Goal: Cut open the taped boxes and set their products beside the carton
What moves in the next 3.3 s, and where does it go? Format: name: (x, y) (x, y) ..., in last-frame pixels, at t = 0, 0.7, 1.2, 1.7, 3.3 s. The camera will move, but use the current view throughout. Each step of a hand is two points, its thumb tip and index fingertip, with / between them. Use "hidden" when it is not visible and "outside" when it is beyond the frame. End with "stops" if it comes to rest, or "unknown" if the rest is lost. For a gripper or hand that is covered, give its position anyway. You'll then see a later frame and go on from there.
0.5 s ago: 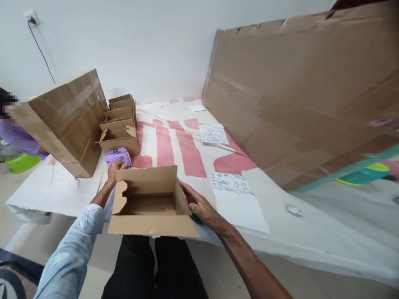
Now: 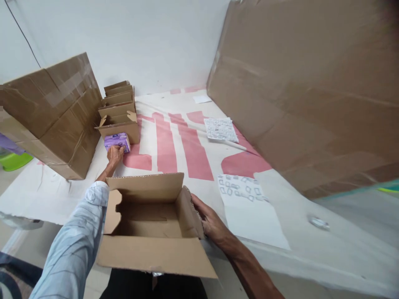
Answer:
small cardboard box: (152, 223) (151, 216) (140, 190) (120, 165) (112, 139)
left hand: (125, 147)/(124, 154) (118, 174)/(122, 164) (112, 218)/(115, 201) (99, 187)/(97, 183) (126, 155)/(124, 159)
right hand: (196, 220)/(176, 189) (196, 222)/(183, 189) (160, 222)/(159, 191) (138, 182)/(138, 162) (186, 219)/(179, 203)

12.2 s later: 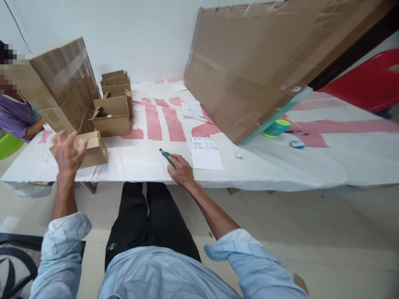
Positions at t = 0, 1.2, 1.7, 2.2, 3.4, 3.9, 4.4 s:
small taped cardboard box: (87, 149) (104, 152) (129, 157) (132, 159) (131, 162) stops
left hand: (87, 141)/(81, 135) (96, 152)/(86, 146) (117, 173)/(107, 147) (121, 179)/(110, 153) (139, 183)/(125, 152) (143, 183)/(129, 151) (143, 183)/(130, 152)
right hand: (171, 166)/(166, 157) (170, 165)/(165, 156) (171, 165)/(165, 157) (170, 163)/(165, 159) (143, 153)/(136, 154) (137, 157)/(136, 162) (135, 157)/(137, 162)

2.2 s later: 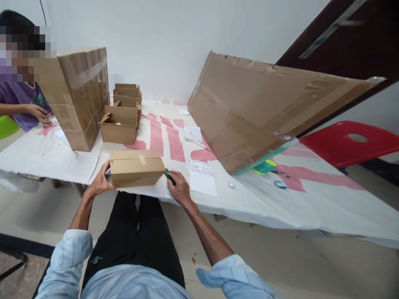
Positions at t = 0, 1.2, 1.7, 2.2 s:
left hand: (120, 186)/(113, 158) (140, 194)/(132, 160) (144, 194)/(137, 160) (145, 194)/(138, 161)
right hand: (169, 179)/(165, 174) (153, 165)/(146, 164) (145, 168)/(143, 172) (143, 167)/(142, 172)

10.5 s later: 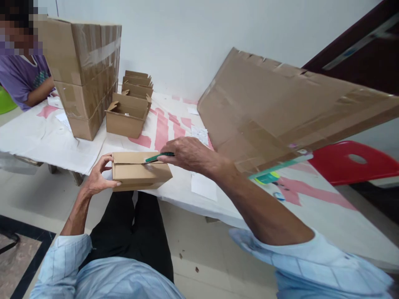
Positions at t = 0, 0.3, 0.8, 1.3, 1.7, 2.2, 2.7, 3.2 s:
green utility knife: (160, 157) (182, 157) (180, 175) (199, 178) stops
left hand: (121, 184)/(114, 162) (120, 183)/(115, 160) (122, 175)/(120, 150) (122, 175)/(119, 148) (116, 161)/(118, 144) (126, 180)/(118, 143) (131, 170)/(125, 148) (110, 151)/(110, 139)
right hand: (156, 157)/(164, 158) (179, 156)/(182, 159) (178, 178)/(178, 176) (170, 165)/(166, 160) (162, 169)/(162, 164) (163, 189)/(158, 184) (160, 192)/(158, 185) (162, 184)/(158, 183)

